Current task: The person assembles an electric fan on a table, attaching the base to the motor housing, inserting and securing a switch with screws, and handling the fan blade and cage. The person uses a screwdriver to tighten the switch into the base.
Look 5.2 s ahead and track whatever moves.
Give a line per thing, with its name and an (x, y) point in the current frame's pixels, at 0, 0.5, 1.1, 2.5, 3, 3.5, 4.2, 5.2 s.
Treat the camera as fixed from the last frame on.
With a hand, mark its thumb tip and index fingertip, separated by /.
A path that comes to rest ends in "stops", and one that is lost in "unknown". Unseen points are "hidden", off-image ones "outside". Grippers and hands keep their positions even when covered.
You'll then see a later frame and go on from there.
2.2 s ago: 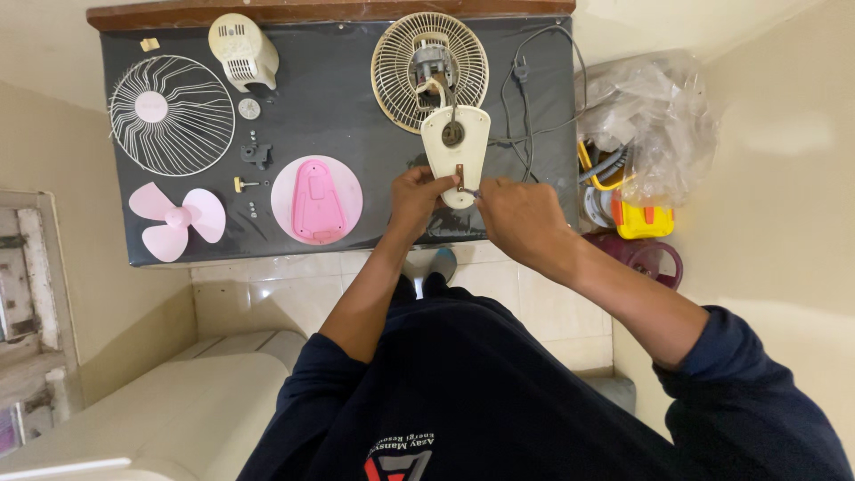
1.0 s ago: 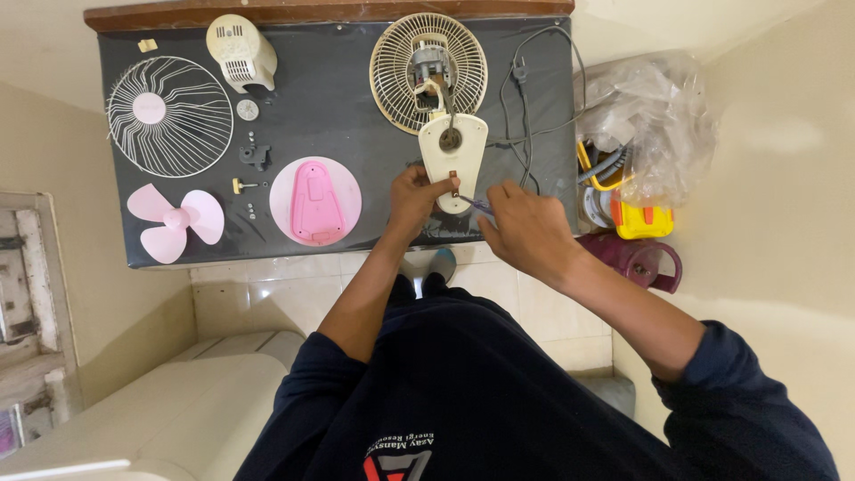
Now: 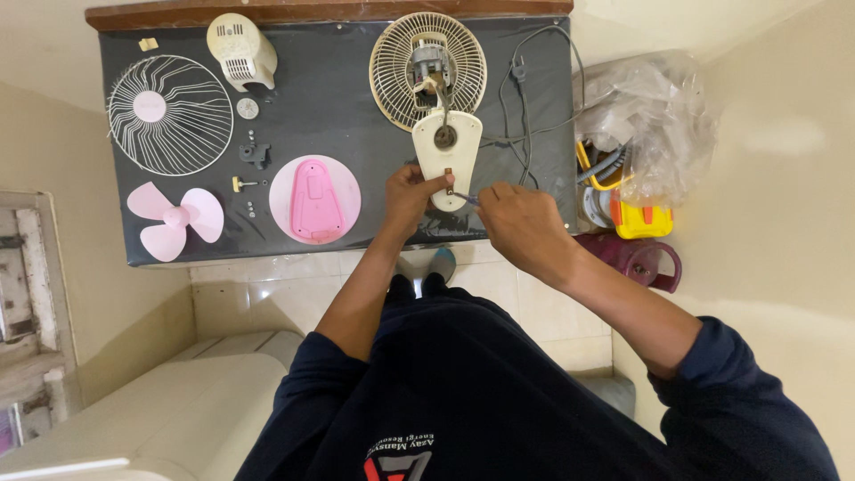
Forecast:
blue-handled screwdriver: (474, 202) (472, 202) (469, 199) (461, 197) (459, 193) (468, 195) (466, 196) (528, 183)
right hand: (479, 213)/(490, 208) (476, 212)/(490, 198) (472, 209)/(489, 195) (466, 207)/(491, 219) (470, 212)/(485, 209) (480, 213)/(487, 199) (474, 212)/(486, 200) (534, 192)/(545, 193)

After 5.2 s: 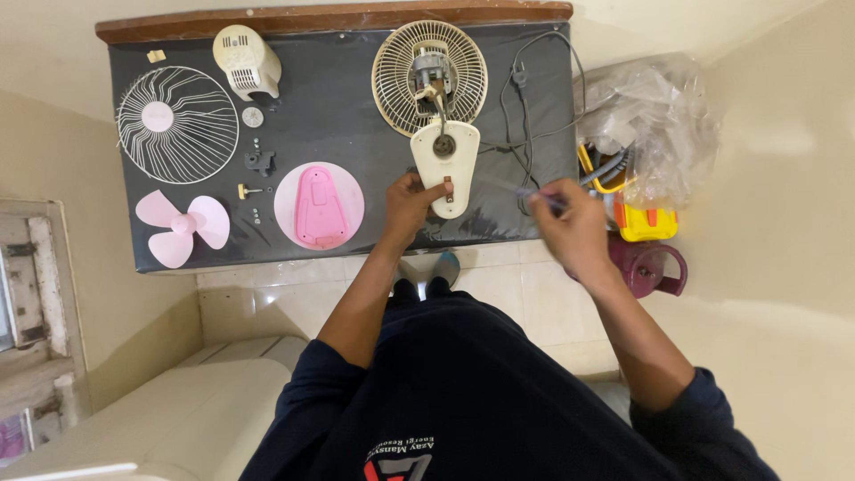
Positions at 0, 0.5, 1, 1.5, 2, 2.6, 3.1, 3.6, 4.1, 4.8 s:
blue-handled screwdriver: (526, 194) (501, 201) (497, 193) stops
left hand: (449, 184)/(438, 181) (448, 184)/(438, 179) (448, 185)/(439, 180) (446, 186)/(440, 181) (447, 188)/(439, 184) (447, 191)/(438, 184) (447, 196)/(438, 190) (444, 204)/(437, 195) (446, 208)/(435, 197) (430, 221)/(404, 196)
right hand: (535, 199)/(545, 199) (512, 220)/(523, 215) (493, 211)/(504, 207) (490, 190)/(502, 187) (457, 192)/(464, 180) (458, 193)/(464, 183) (457, 196)/(463, 188) (454, 206)/(460, 195) (456, 208)/(464, 198) (471, 221)/(478, 202)

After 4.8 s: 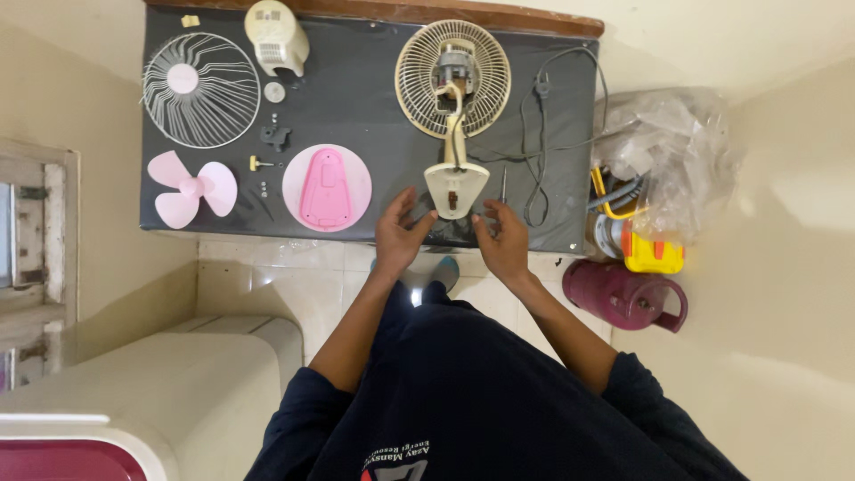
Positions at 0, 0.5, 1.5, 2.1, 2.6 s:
left hand: (435, 215)/(412, 188) (358, 235)/(338, 203) (287, 215)/(279, 186) (282, 226)/(277, 195) (259, 205)/(252, 180)
right hand: (475, 221)/(485, 203) (394, 240)/(402, 218) (331, 207)/(341, 182) (337, 214)/(349, 186) (360, 205)/(351, 185)

